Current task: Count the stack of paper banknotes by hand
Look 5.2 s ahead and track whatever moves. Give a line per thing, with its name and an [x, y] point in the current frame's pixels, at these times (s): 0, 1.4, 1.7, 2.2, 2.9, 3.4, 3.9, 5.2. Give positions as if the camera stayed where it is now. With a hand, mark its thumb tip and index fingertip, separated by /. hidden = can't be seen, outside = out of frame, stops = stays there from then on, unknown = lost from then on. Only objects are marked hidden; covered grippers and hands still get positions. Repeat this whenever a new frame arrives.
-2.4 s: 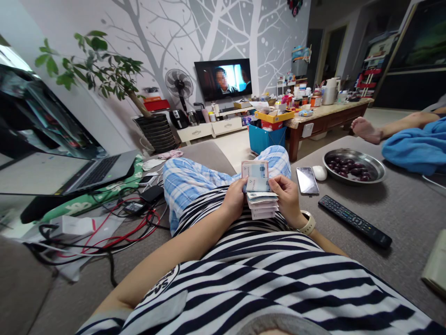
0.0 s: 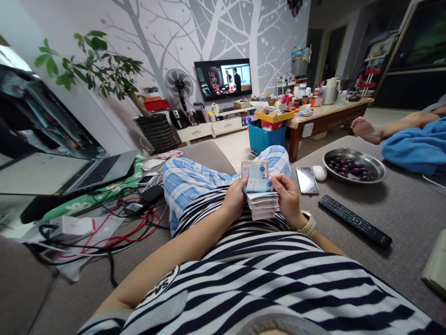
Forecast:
right hand: [273, 178]/[270, 186] [265, 180]/[273, 186] [269, 177]/[273, 188] [272, 178]/[273, 189] [269, 179]/[269, 185] [269, 179]/[269, 185] [268, 179]/[269, 186] [264, 180]/[273, 187]

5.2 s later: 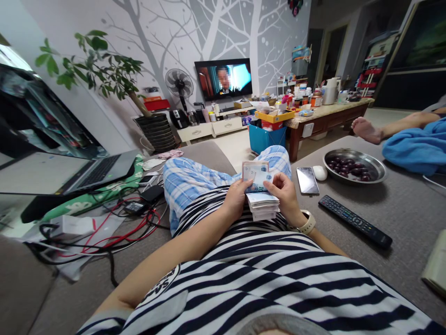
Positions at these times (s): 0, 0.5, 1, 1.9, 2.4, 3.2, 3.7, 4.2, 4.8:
right hand: [264, 180]/[273, 187] [268, 178]/[274, 189] [269, 179]/[272, 185] [269, 179]/[271, 185] [268, 179]/[271, 185] [268, 179]/[270, 185] [272, 178]/[272, 187] [275, 178]/[270, 188] [269, 178]/[273, 187]

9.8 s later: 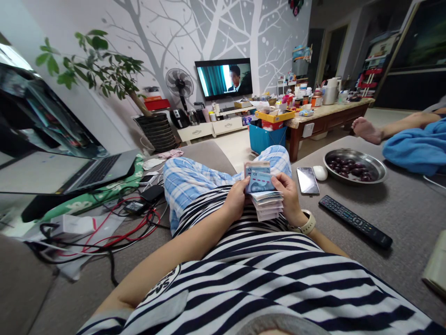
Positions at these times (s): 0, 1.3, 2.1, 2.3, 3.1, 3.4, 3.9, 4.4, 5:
right hand: [271, 177]/[274, 187] [269, 180]/[272, 189] [271, 181]/[271, 192] [274, 179]/[268, 193] [264, 181]/[273, 188] [264, 182]/[268, 187] stops

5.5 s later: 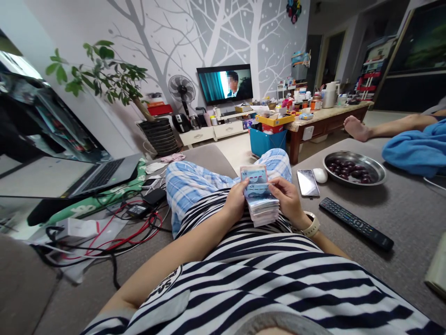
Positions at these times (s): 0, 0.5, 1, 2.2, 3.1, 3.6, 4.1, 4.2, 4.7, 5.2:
left hand: [251, 178]/[255, 181] [252, 178]/[255, 180] [258, 185]/[258, 183] [252, 180]/[253, 183] [252, 179]/[254, 182] [252, 179]/[254, 182] [252, 180]/[255, 181] [253, 180]/[255, 181] [256, 181]/[256, 182] [254, 178]/[255, 182]
right hand: [268, 185]/[266, 188] [271, 184]/[269, 197] [267, 181]/[273, 191] [269, 183]/[268, 188] [270, 182]/[272, 193] [270, 182]/[272, 194] [272, 181]/[269, 196] [269, 182]/[270, 194] [268, 180]/[272, 190] [269, 179]/[271, 188]

